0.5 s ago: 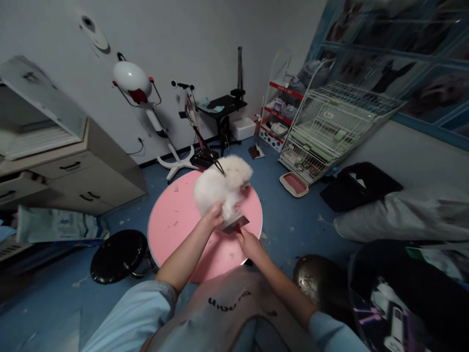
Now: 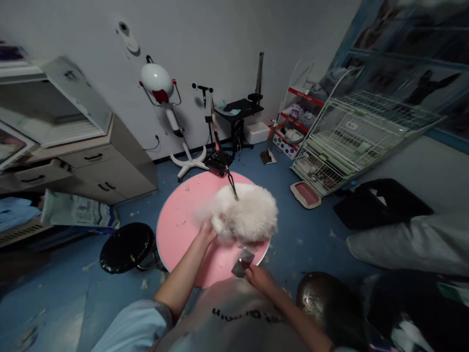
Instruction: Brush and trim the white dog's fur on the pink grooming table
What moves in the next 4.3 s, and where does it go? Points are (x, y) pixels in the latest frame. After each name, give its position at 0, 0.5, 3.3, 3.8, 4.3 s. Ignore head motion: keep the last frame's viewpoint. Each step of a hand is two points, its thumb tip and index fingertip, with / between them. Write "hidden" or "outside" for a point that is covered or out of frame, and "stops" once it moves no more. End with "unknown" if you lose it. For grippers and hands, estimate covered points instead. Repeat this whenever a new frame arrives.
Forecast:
red-handled slicker brush: (256, 242) (271, 257) (288, 271) (288, 248) (287, 228)
fluffy white dog: (239, 212) hidden hidden hidden (232, 201)

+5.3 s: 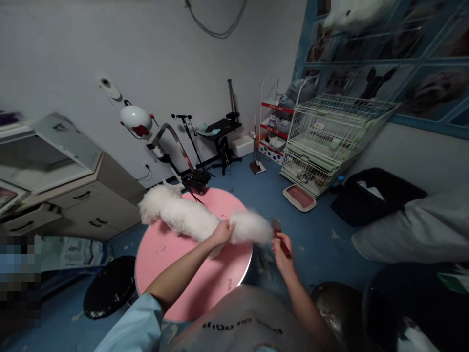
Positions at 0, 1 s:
fluffy white dog: (192, 219) (181, 219)
left hand: (233, 224)/(238, 228) (230, 222)/(227, 232)

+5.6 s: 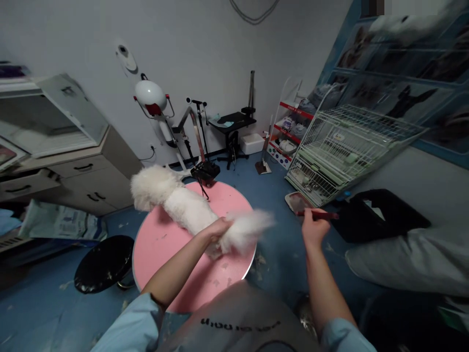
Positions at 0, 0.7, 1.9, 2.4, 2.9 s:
red-handled slicker brush: (306, 208) (270, 234) (251, 234) (247, 228) (274, 223)
right hand: (297, 212)/(297, 212) (263, 223)/(263, 231) (262, 230)/(265, 231) (258, 223)/(261, 223) (282, 219)/(285, 220)

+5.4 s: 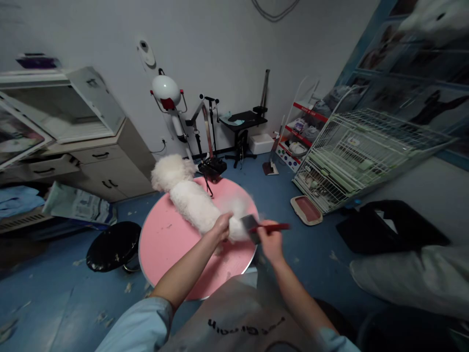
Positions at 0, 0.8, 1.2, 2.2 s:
red-handled slicker brush: (257, 229) (277, 219) (297, 211) (267, 209)
right hand: (269, 223)/(272, 223) (278, 214)/(281, 217) (296, 208)/(297, 213) (268, 205)/(271, 208)

